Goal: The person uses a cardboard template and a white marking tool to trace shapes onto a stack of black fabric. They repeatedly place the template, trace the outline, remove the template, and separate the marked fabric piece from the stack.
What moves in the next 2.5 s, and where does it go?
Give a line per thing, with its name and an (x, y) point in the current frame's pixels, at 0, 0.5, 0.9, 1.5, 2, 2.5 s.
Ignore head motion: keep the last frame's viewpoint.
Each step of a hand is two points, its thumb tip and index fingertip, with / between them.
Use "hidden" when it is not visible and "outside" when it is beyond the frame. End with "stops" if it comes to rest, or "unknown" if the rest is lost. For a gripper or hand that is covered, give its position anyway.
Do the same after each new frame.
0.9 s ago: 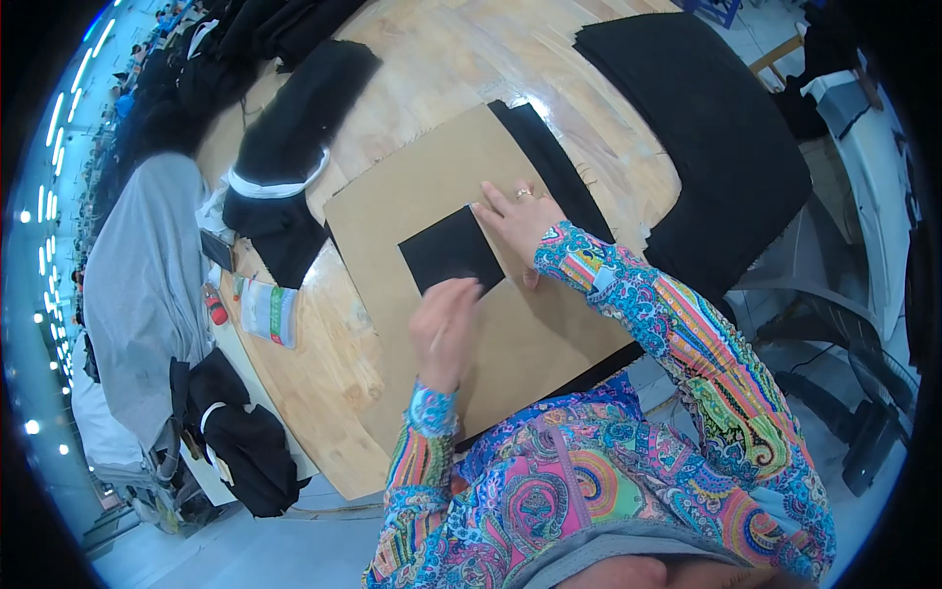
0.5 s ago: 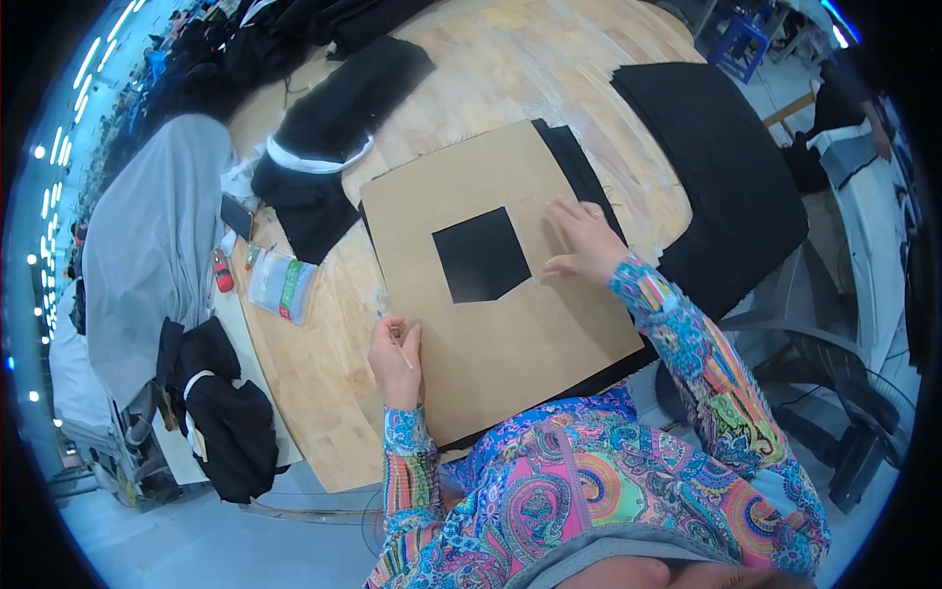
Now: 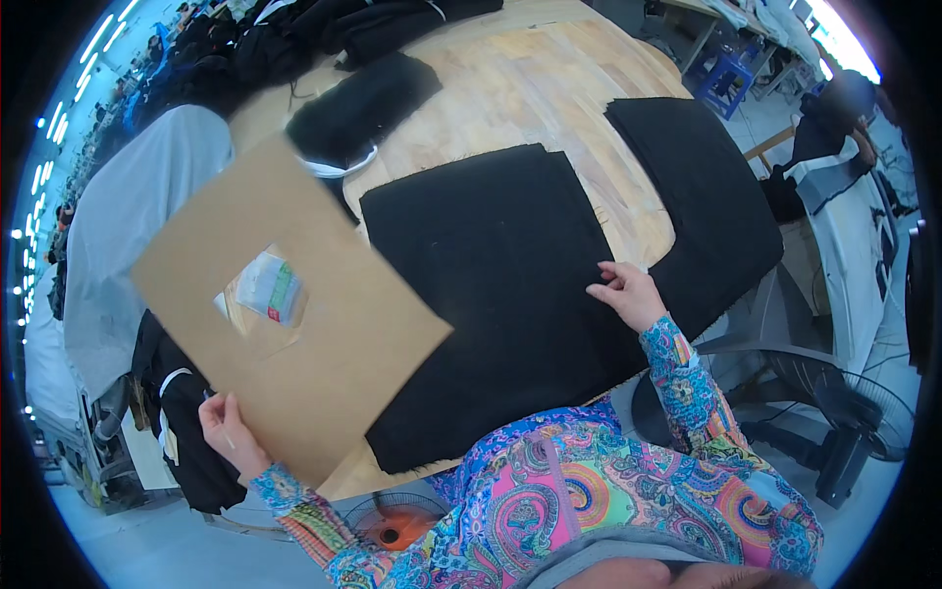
brown cardboard template with cutout: (283, 312) (284, 360) stops
white marking pen: (219, 418) (443, 370) (489, 356) (473, 232) (610, 275) (680, 301)
black fabric piece: (483, 297) (488, 289) (510, 283) (624, 242) (757, 86) (711, 189)
left hand: (232, 396)/(228, 399) (464, 394)/(455, 386) (501, 392)/(507, 379) (501, 248)/(472, 232) (668, 152)/(676, 149) (676, 298)/(684, 296)
right hand: (591, 290)/(603, 266) (594, 323)/(596, 308) (608, 280)/(596, 262) (737, 92)/(726, 78) (806, 74)/(797, 56) (762, 213)/(761, 196)

